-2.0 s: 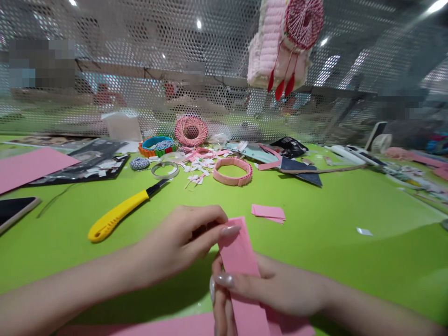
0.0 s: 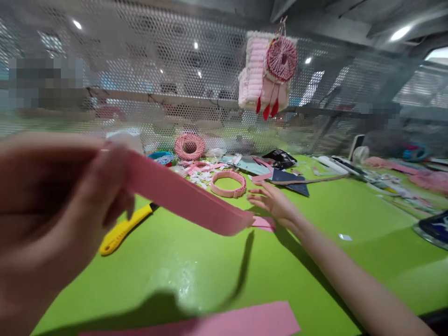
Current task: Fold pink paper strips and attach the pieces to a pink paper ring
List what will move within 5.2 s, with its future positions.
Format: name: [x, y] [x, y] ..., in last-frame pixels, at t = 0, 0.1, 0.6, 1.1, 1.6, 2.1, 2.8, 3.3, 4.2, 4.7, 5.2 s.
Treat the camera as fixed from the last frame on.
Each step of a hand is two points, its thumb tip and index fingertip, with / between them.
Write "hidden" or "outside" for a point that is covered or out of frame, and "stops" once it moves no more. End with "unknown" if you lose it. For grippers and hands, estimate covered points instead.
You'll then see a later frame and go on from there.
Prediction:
long pink paper strip: hidden hidden [254, 207] [255, 190] [234, 191] [216, 218] [229, 192] [242, 175] [257, 219] [260, 214] [264, 209]
right hand: [257, 180]/[254, 184] [267, 163]/[248, 173] [226, 194]/[224, 219] [248, 193]/[237, 219] [253, 219]/[243, 239] [269, 253]/[253, 271] [257, 235]/[223, 190] [261, 178]/[238, 210] [248, 174]/[246, 166] [259, 161]/[257, 159] [267, 159]/[274, 156]

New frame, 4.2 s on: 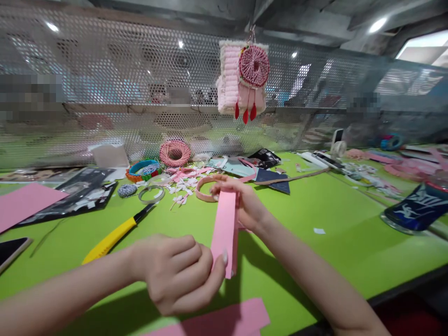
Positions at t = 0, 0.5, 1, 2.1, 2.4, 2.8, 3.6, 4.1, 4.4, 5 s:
long pink paper strip: [225, 229] [232, 222] [236, 217] [225, 215] [218, 234] [197, 245] [216, 252] [211, 262] [206, 268] [199, 267]
left hand: [218, 267]/[216, 267] [219, 259]/[223, 259] [215, 256]/[220, 248] [228, 225]/[228, 229] [218, 237]/[210, 242] [203, 233]/[200, 248] [181, 221]/[188, 225] [177, 220]/[182, 225] [171, 217]/[177, 220] [152, 210]/[163, 206]
right hand: [218, 187]/[218, 177] [231, 171]/[230, 169] [240, 168]/[243, 167] [237, 167]/[233, 170] [232, 252]/[217, 226] [210, 251]/[205, 234] [213, 237]/[214, 270] [202, 252]/[197, 273] [197, 255]/[190, 272] [188, 262]/[176, 266]

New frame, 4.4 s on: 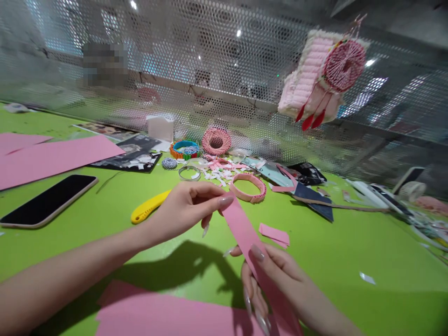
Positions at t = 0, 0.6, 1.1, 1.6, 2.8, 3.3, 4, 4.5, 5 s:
long pink paper strip: [260, 266] [255, 262] [257, 266] [249, 270] [246, 250] [248, 231] [250, 220] [260, 219] [252, 218]
left hand: [233, 202]/[233, 206] [216, 189]/[223, 189] [204, 206]/[220, 195] [210, 188]/[222, 190] [230, 323]/[247, 297] [233, 280]/[243, 271] [228, 259]/[237, 259] [227, 256]/[236, 256] [242, 220]/[262, 250]
right hand: [247, 248]/[233, 260] [238, 251]/[222, 249] [232, 252]/[226, 262] [222, 229]/[209, 248] [244, 197]/[234, 192] [254, 184]/[258, 175] [262, 177]/[267, 161] [272, 173]/[285, 171] [264, 175]/[275, 175]

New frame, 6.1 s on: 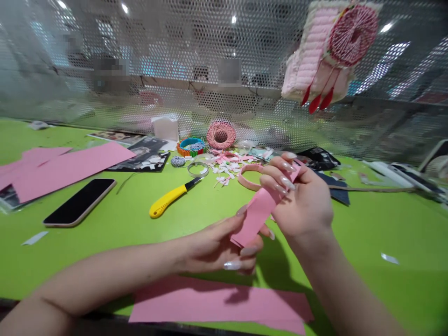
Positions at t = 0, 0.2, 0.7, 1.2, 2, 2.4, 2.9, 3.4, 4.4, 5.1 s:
long pink paper strip: [262, 205] [264, 203] [272, 214] [270, 217] [270, 216] [273, 216] [274, 217] [273, 211] [267, 229] [251, 218]
left hand: [249, 207]/[267, 239] [249, 207]/[263, 242] [253, 221]/[273, 253] [253, 223]/[265, 253] [249, 221]/[261, 254] [249, 223]/[259, 255] [252, 224]/[255, 256] [244, 207]/[248, 249] unknown
right hand: [280, 165]/[299, 162] [284, 166]/[296, 157] [290, 187]/[281, 179] [288, 184]/[279, 183] [286, 186]/[277, 181] [296, 186]/[281, 183] [299, 189]/[283, 184] [309, 199]/[295, 178] [303, 223]/[293, 223] [305, 213]/[275, 206]

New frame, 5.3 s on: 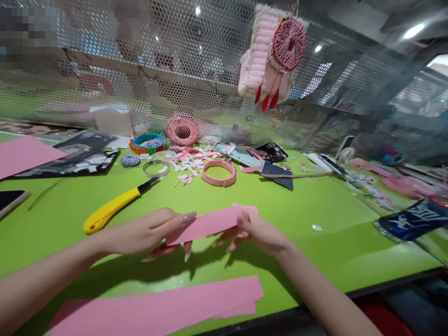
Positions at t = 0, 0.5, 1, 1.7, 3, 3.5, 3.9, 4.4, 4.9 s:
long pink paper strip: [208, 224] [209, 218] [213, 216] [227, 214] [210, 210] [230, 195] [227, 197] [223, 203] [211, 208]
left hand: [193, 220]/[187, 253] [194, 219]/[187, 251] [195, 212]/[196, 249] [203, 213]/[193, 233] [192, 218]/[193, 207] [189, 200]/[189, 192] [198, 217]/[203, 203] [185, 206]/[195, 197] [197, 217]/[203, 205]
right hand: [231, 216]/[217, 226] [236, 205]/[230, 209] [242, 201]/[234, 201] [261, 213]/[253, 200] [200, 231]/[194, 253] [202, 220]/[212, 254] [202, 221]/[208, 254] [202, 222]/[210, 256] [192, 231]/[205, 267]

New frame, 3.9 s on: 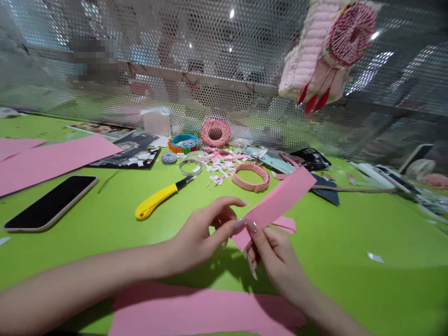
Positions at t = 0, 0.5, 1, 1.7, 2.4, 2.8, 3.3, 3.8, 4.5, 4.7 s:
long pink paper strip: [274, 204] [267, 210] [255, 214] [252, 220] [240, 223] [236, 234] [226, 234] [233, 236] [231, 258] [231, 259]
left hand: [243, 222]/[246, 207] [229, 208]/[238, 199] [241, 222]/[246, 209] [240, 221]/[243, 204] [233, 211]/[239, 198] [227, 186]/[230, 198] [231, 194]/[221, 212] [228, 187]/[234, 200] [248, 220]/[229, 243] [245, 219]/[229, 244]
right hand: [246, 226]/[249, 261] [245, 227]/[251, 264] [235, 234]/[246, 274] [230, 241]/[242, 283] [225, 245]/[239, 285] [220, 256]/[239, 293] [216, 259]/[236, 291] [221, 265]/[244, 292] [261, 226]/[256, 254] [242, 212]/[251, 240]

